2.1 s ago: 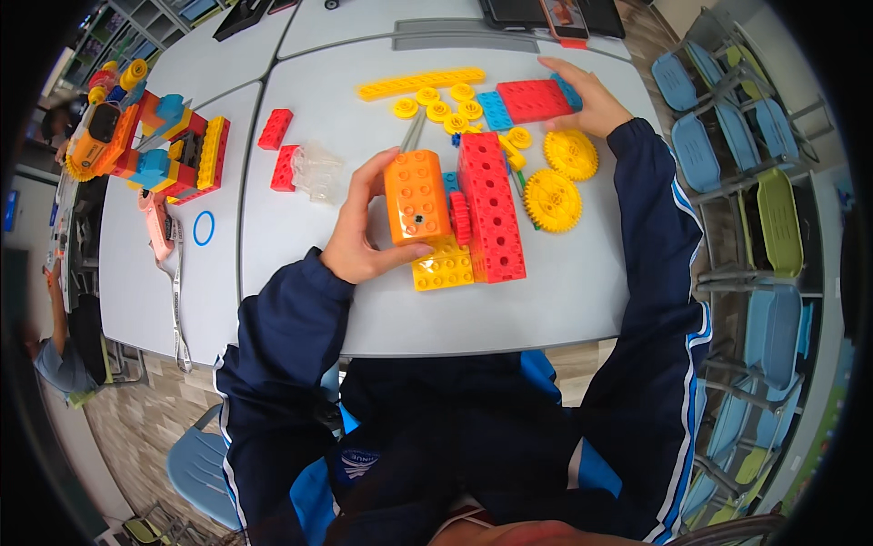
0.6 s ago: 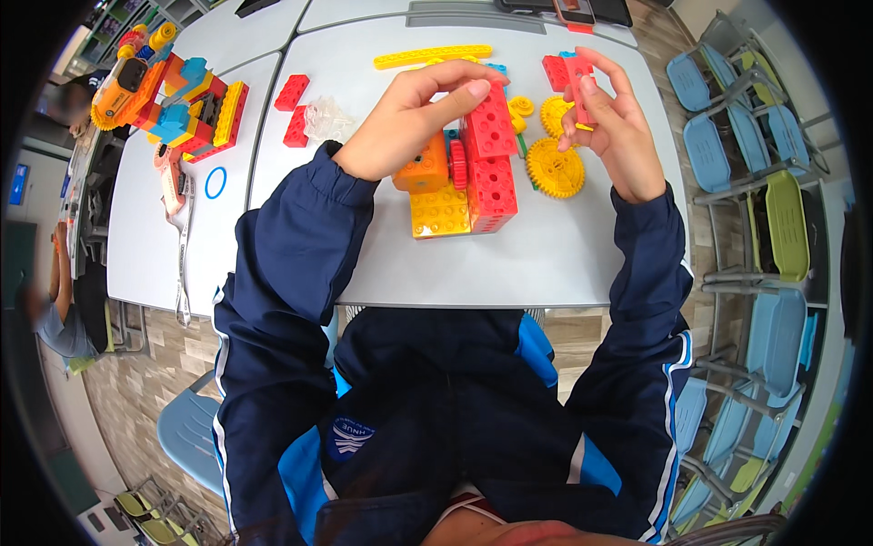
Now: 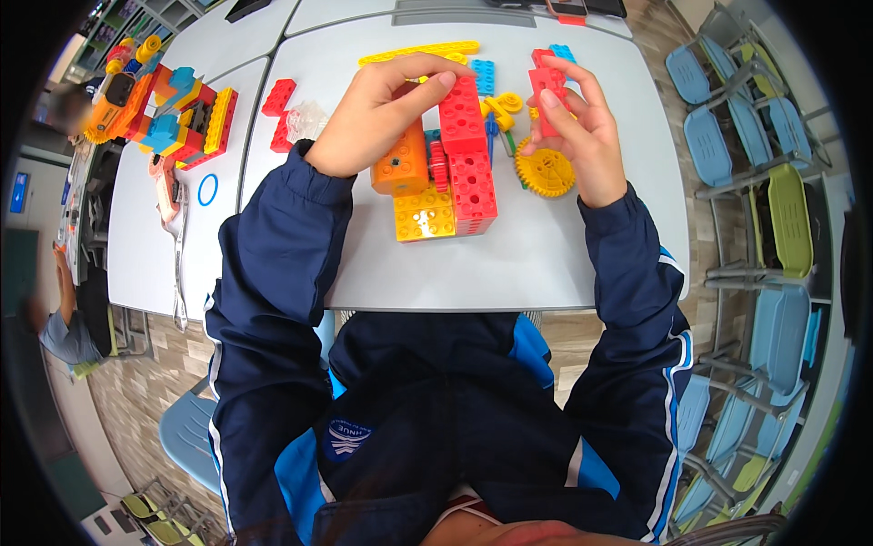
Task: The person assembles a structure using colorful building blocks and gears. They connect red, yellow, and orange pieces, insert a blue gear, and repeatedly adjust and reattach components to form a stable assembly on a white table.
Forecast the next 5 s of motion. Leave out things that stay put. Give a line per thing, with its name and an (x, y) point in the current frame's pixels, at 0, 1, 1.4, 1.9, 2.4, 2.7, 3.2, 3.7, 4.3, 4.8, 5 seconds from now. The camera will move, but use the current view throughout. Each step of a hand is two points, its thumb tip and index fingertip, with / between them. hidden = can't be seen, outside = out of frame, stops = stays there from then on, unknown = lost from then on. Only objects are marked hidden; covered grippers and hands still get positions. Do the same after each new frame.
block assembly with orange motor and yellow base: (439, 175) (444, 176) (444, 177) (442, 178) (442, 183) (435, 175) (428, 181) (419, 161) (427, 162) (440, 167) (440, 169)
red brick with holes: (461, 112) (472, 129) (476, 131) (476, 138) (482, 150) (496, 151) (510, 156) (482, 139) (474, 134) (473, 137) (465, 137)
red brick with holes: (548, 98) (508, 131) (511, 135) (513, 131) (516, 131) (525, 126) (536, 114) (491, 119) (476, 122) stops
left hand: (448, 81)/(464, 82) (471, 163)/(470, 88) (470, 165)/(471, 83) (462, 196)/(473, 93) (463, 158)/(470, 108) (471, 111)/(472, 114) (491, 130)/(488, 107) (441, 73)/(465, 80) (435, 65)/(451, 73) (458, 87)/(471, 105) (451, 93)/(461, 106)
right hand: (543, 95)/(543, 63) (491, 142)/(500, 100) (493, 149)/(504, 104) (496, 145)/(510, 100) (499, 146)/(512, 100) (507, 141)/(522, 94) (522, 126)/(540, 84) (460, 120)/(486, 86) (454, 137)/(471, 96) (462, 138)/(468, 97) (463, 140)/(467, 98)

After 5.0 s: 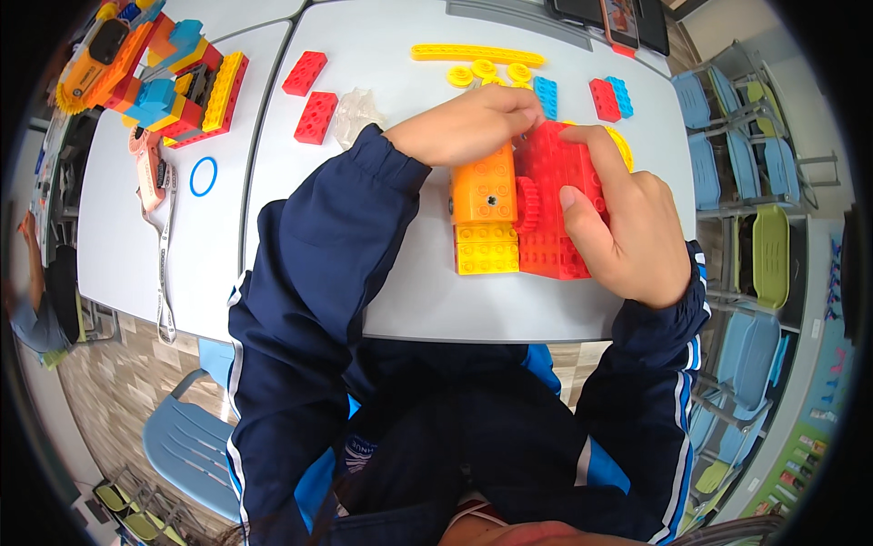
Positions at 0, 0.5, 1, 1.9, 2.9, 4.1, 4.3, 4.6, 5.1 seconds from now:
block assembly with orange motor and yellow base: (524, 207) (526, 207) (521, 207) (550, 213) (544, 217) (538, 213) stops
red brick with holes: (580, 177) (588, 178) (588, 175) (594, 216) (589, 190) (585, 195) (585, 196) (585, 187) (566, 188)
light blue brick: (619, 97) (619, 97) (619, 97) (645, 90) (663, 206) (579, 106) (576, 108) (604, 105) (604, 105)
light blue brick: (544, 97) (544, 97) (544, 97) (544, 97) (544, 97) (544, 97) (545, 97) (568, 89) (632, 201)
left hand: (535, 119)/(534, 131) (531, 132)/(538, 137) (544, 107)/(545, 109) (606, 230)/(641, 172) (564, 260)/(611, 65) (553, 244)/(612, 155) (555, 243)/(612, 154) (557, 246)/(604, 137) (552, 244)/(583, 104)
right hand: (571, 194)/(575, 143) (575, 188)/(575, 143) (553, 208)/(562, 105) (634, 105)/(640, 62) (619, 238)/(632, 154) (537, 116)/(542, 78) (539, 116)/(538, 79) (559, 109)/(560, 70) (615, 235)/(607, 174)

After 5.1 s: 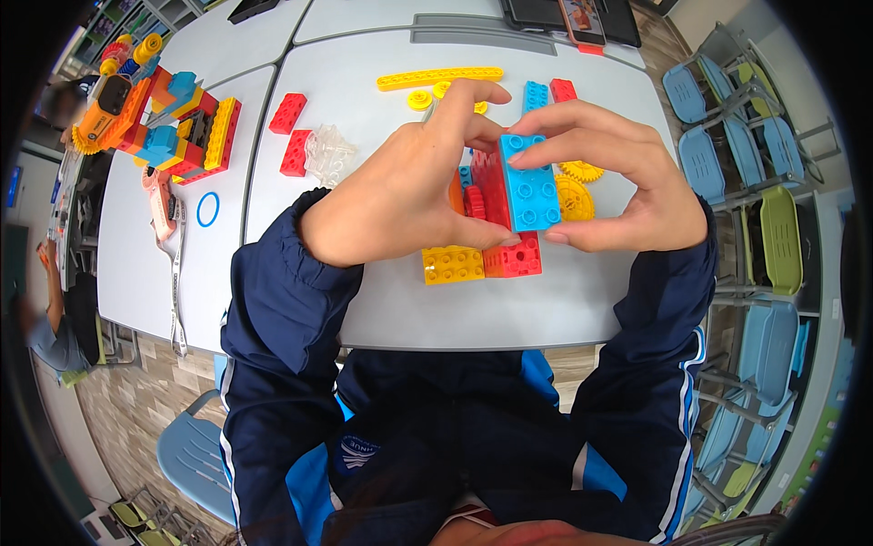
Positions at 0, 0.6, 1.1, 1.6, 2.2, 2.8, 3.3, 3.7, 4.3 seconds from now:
light blue brick: (531, 182) (540, 182) (583, 184) (617, 202) (636, 268) (666, 264) (636, 269) (615, 241) (587, 223)
red brick with holes: (563, 91) (563, 91) (563, 91) (563, 91) (563, 91) (565, 100) (569, 99) (577, 87) (558, 174)
left hand: (502, 245)/(509, 105) (505, 246)/(516, 107) (522, 180)/(517, 128) (519, 183)/(517, 128) (521, 184)/(510, 137) (522, 169)/(508, 146) (526, 171)/(512, 150) (529, 173)/(515, 150) (507, 172)/(509, 145)
right hand: (562, 228)/(533, 166) (558, 222)/(530, 173) (546, 228)/(535, 179) (540, 229)/(526, 180) (577, 192)/(548, 109) (544, 121)/(548, 73) (565, 112)/(562, 78) (572, 103)/(579, 56) (562, 230)/(548, 137)

